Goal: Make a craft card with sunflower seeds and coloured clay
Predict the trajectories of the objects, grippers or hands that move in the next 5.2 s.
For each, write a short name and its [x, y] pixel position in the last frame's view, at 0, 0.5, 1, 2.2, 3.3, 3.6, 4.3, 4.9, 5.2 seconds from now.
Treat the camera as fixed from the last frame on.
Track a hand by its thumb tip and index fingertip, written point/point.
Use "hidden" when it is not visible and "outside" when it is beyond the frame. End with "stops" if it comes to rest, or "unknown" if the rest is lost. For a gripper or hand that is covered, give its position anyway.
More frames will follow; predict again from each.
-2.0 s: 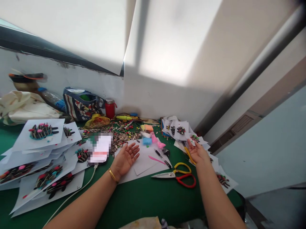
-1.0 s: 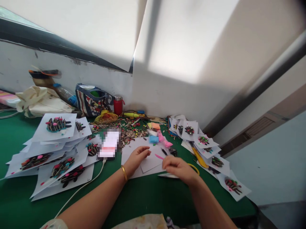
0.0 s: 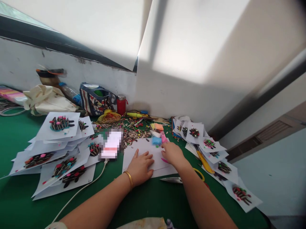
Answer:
left hand: [152, 172]/[157, 165] [154, 170]/[156, 165] [154, 169]/[155, 166] [147, 156]/[148, 149] [151, 150]/[152, 155] [151, 150]/[151, 155] [152, 149]/[150, 154] [151, 150]/[150, 156] [149, 162]/[149, 149]
right hand: [163, 152]/[163, 149] [156, 142]/[158, 140] [158, 143]/[158, 144] [154, 147]/[151, 146] [150, 153]/[149, 152] [149, 154]/[149, 152] [151, 153]/[147, 152] [151, 153]/[148, 152] [166, 148]/[162, 144]

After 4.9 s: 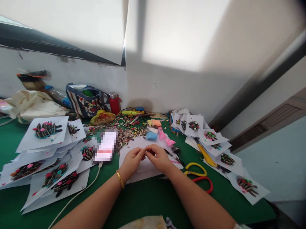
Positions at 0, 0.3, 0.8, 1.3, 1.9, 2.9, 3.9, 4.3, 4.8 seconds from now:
black pen: [173, 156] [173, 156] [173, 156] [173, 156] hidden [157, 159] [149, 165] stops
left hand: [146, 149]/[146, 156] [147, 162]/[146, 148] [139, 155]/[143, 149] [139, 154]/[141, 148] [143, 164]/[143, 153] [138, 160]/[142, 153] [138, 162]/[142, 154] stops
right hand: [146, 153]/[144, 152] [163, 145]/[160, 141] [163, 148]/[163, 146] [169, 152]/[168, 151] [166, 160]/[165, 158] [156, 151]/[153, 142] [144, 167]/[144, 168] [143, 167]/[143, 169] [144, 165]/[144, 167]

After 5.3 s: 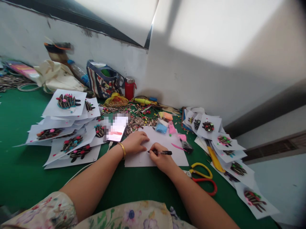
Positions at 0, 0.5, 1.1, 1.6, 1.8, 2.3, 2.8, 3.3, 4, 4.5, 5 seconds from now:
black pen: [161, 152] [159, 153] [162, 151] [162, 150] [161, 151] [162, 150] [163, 150] [164, 149] [161, 151] [163, 148] [169, 146]
right hand: [152, 152]/[151, 153] [150, 155]/[149, 156] [153, 153]/[153, 155] [152, 151]/[152, 152] [152, 151]/[151, 152] [152, 150]/[152, 152] [154, 150]/[154, 152] [155, 151]/[154, 152] [151, 151]/[150, 151] [155, 147]/[154, 147] [163, 147]/[162, 148]

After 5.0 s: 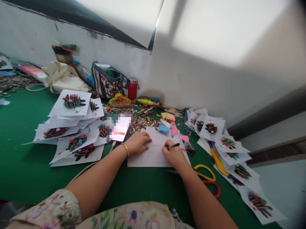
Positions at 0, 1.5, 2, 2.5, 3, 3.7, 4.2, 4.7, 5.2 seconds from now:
black pen: [172, 146] [173, 152] [175, 151] [168, 155] [165, 155] stops
right hand: [165, 148]/[165, 149] [164, 152]/[162, 154] [168, 150]/[166, 152] [160, 152]/[157, 153] [157, 154]/[154, 154] [156, 156]/[153, 156] [157, 155]/[154, 155] [158, 152]/[155, 151] [157, 152]/[154, 151]

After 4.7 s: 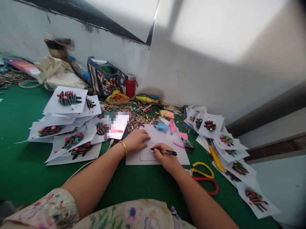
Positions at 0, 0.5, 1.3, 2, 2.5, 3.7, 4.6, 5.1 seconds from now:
black pen: [164, 151] [163, 152] [164, 151] [165, 150] [167, 150] [169, 151] [170, 150] [171, 150]
right hand: [156, 150]/[153, 149] [156, 150]/[152, 149] [156, 149]/[153, 149] [156, 148]/[154, 147] [159, 149]/[156, 149] [161, 152]/[158, 152] [162, 152]/[159, 153] [163, 150]/[160, 151]

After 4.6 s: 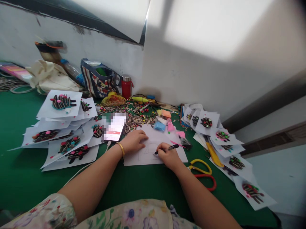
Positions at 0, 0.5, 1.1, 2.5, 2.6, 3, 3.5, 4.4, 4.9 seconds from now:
right hand: [160, 151]/[157, 152] [161, 150]/[158, 151] [163, 148]/[160, 150] [164, 147]/[161, 149] [164, 147]/[161, 149] [160, 146]/[158, 146] [156, 147]/[153, 146] stops

